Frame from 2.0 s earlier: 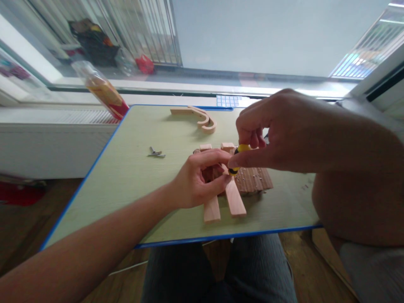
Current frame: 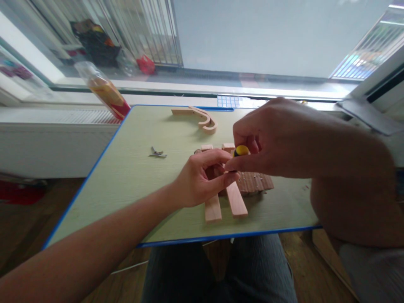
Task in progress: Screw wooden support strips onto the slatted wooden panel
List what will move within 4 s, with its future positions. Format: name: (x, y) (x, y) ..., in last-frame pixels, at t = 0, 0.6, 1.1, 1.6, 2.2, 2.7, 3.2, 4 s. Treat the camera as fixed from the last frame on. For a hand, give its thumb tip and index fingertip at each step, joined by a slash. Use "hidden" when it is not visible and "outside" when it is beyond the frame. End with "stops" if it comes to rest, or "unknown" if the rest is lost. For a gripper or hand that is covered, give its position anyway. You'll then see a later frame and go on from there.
left hand: (242, 179)/(233, 175) (241, 177)/(233, 179) (240, 179)/(235, 175) (239, 179)/(236, 172) (239, 177)/(234, 175) (239, 181)/(231, 179) (239, 180)/(233, 173) (247, 182)/(236, 185)
right hand: (230, 161)/(260, 157) (224, 163)/(250, 158) (249, 160)/(239, 167) (241, 161)/(254, 161) (242, 164)/(234, 162) (240, 161)/(251, 161) (220, 161)/(255, 157) (226, 163)/(242, 156)

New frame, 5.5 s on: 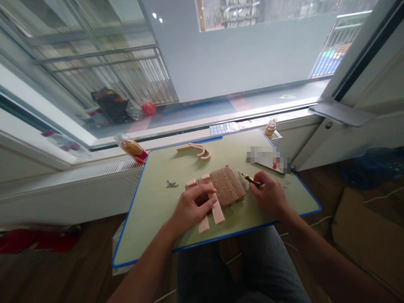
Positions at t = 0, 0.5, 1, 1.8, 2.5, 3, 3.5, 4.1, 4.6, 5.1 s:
curved light wooden strip: (193, 148) (193, 148) (195, 148) (225, 171) (242, 195) (228, 193) (226, 194) stops
left hand: (216, 200)/(216, 193) (190, 165)/(189, 165) (204, 151)/(202, 146) (224, 196)/(232, 192) (185, 175)/(185, 172) (188, 188)/(186, 179) (194, 186)/(193, 179) (193, 187)/(193, 177) (193, 189)/(192, 178) (164, 180)/(167, 180)
right hand: (249, 182)/(253, 175) (245, 182)/(248, 175) (245, 181)/(249, 173) (234, 188)/(236, 171) (237, 182)/(234, 177) (224, 183)/(221, 181) (221, 185)/(216, 177) (219, 186)/(214, 176) (219, 187)/(213, 177) (233, 181)/(231, 173)

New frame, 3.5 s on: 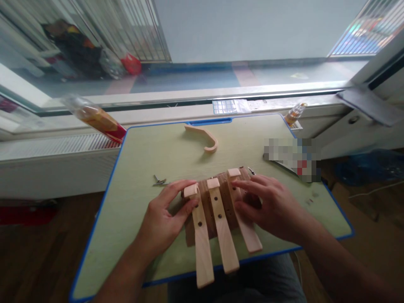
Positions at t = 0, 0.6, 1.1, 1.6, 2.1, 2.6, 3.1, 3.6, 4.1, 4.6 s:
left hand: (196, 199)/(195, 186) (194, 198)/(194, 182) (194, 200)/(193, 184) (148, 183)/(153, 180) (164, 189)/(165, 191) (230, 237)/(229, 234) (251, 217)/(248, 213) (244, 205)/(249, 201) (240, 199)/(245, 196) (239, 198)/(242, 196)
right hand: (238, 201)/(230, 187) (234, 201)/(227, 185) (235, 204)/(226, 188) (262, 202)/(258, 186) (279, 212)/(275, 197) (263, 225)/(258, 214) (251, 214)/(247, 216) (244, 211)/(238, 194) (247, 211)/(238, 192) (251, 203)/(239, 192)

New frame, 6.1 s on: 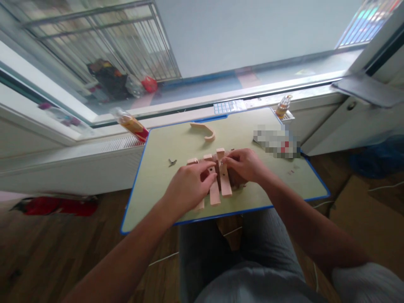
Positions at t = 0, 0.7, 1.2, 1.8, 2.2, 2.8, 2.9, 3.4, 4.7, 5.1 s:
yellow and black screwdriver: hidden (256, 161) (252, 150) (232, 147) (227, 149) (227, 149) (227, 149) (221, 147) (214, 148) (212, 146)
left hand: (214, 174)/(219, 166) (215, 171)/(215, 165) (217, 173)/(218, 141) (219, 171)/(217, 149) (220, 170)/(217, 149) (217, 162)/(217, 150) (217, 161)/(217, 150) (216, 160)/(216, 151) (215, 160)/(212, 156) (216, 161)/(214, 154)
right hand: (222, 161)/(223, 155) (257, 163)/(261, 154) (247, 143)/(254, 148) (222, 152)/(228, 150) (218, 153)/(224, 152) (221, 156)/(223, 152) (221, 155)/(223, 152) (222, 151)/(220, 151) (213, 154)/(215, 152) (211, 152)/(208, 148)

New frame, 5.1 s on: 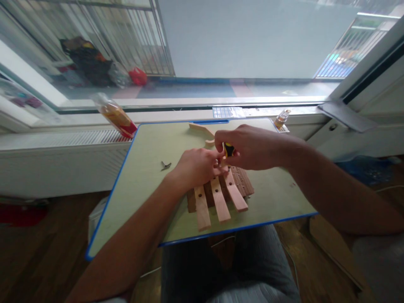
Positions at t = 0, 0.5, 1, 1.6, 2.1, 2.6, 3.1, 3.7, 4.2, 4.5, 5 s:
yellow and black screwdriver: (228, 151) (231, 149) (238, 150) (236, 150) (234, 147) (235, 148) (232, 147) (235, 149) stops
left hand: (225, 169)/(221, 161) (225, 169)/(220, 161) (229, 172)/(230, 155) (234, 164)/(234, 155) (236, 163)/(235, 157) (236, 163)/(238, 157) (235, 162)/(232, 157) (237, 165)/(233, 158) (237, 162)/(235, 156) (236, 163)/(237, 157) (237, 163)/(237, 159)
right hand: (227, 159)/(223, 154) (227, 155)/(233, 155) (234, 158)/(236, 152) (238, 154)/(234, 152) (232, 151)/(234, 149) (238, 148)/(238, 149) (227, 150)/(233, 146) (242, 145)/(237, 146) (239, 148)/(244, 145) (238, 148)/(242, 145) (238, 147)/(240, 143)

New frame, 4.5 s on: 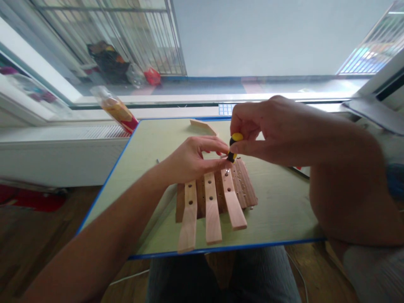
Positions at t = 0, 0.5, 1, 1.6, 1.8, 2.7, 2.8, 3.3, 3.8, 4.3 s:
left hand: (234, 166)/(236, 160) (234, 167)/(236, 162) (232, 168)/(234, 164) (227, 173)/(233, 164) (228, 172)/(233, 160) (228, 172)/(233, 163) (228, 172)/(232, 163) (226, 174)/(228, 161) (233, 168)/(232, 160) (233, 167)/(235, 158)
right hand: (235, 147)/(242, 143) (235, 145)/(239, 141) (232, 159)/(234, 155) (236, 155)/(236, 155) (238, 155)/(237, 154) (233, 158)/(236, 154) (232, 157)/(237, 154) (224, 156)/(239, 152) (219, 150)/(239, 148) (238, 145)/(223, 144)

